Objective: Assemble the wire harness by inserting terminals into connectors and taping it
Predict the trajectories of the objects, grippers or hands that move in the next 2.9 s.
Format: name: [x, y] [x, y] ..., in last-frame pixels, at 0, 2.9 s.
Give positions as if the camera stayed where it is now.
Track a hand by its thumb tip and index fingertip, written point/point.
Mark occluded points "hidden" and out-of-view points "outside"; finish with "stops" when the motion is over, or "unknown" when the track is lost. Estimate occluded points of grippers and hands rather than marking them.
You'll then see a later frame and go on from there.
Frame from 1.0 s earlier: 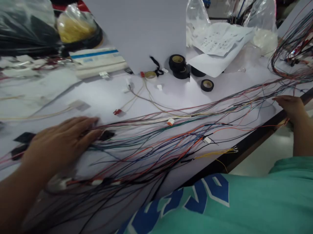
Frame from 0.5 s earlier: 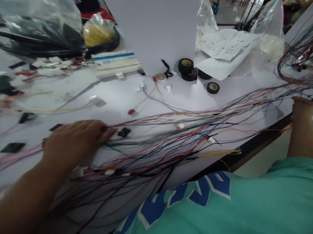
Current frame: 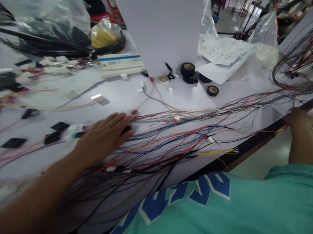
left hand: [127, 129]/[127, 117] [142, 113]/[142, 111]

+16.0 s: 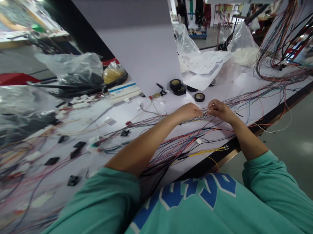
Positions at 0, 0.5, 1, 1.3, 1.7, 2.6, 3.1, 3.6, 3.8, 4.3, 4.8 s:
thin white wires with terminals: [205, 112] [205, 112] [204, 113] [203, 113] [202, 112] [200, 118] [204, 115] [189, 107] [175, 104] [152, 115] [84, 138]
left hand: [203, 115]/[200, 120] [201, 115]/[201, 118] [199, 115]/[200, 120] [199, 117]/[199, 121] [198, 116]/[197, 120] [198, 118]/[199, 120] [199, 120]/[201, 116] [153, 113]/[149, 118] [107, 112]/[104, 122] outside outside
right hand: [207, 113]/[210, 108] [209, 113]/[210, 108] [208, 113]/[208, 111] [208, 113]/[206, 112] [208, 114]/[207, 112] [203, 118]/[206, 119] [203, 117]/[205, 117] [215, 105]/[217, 105] [222, 99]/[225, 99] unknown

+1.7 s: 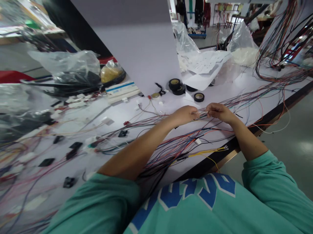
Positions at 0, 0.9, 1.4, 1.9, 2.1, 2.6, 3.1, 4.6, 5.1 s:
thin white wires with terminals: [202, 112] [200, 118] [203, 115] [189, 107] [174, 104] [151, 115] [80, 139] [3, 201] outside
left hand: [198, 116]/[197, 121] [197, 118]/[198, 120] [198, 120]/[200, 116] [152, 113]/[148, 118] [105, 112]/[101, 122] outside outside outside unknown
right hand: [208, 114]/[206, 113] [202, 118]/[206, 119] [203, 117]/[204, 117] [214, 105]/[217, 105] [222, 99]/[224, 99] unknown

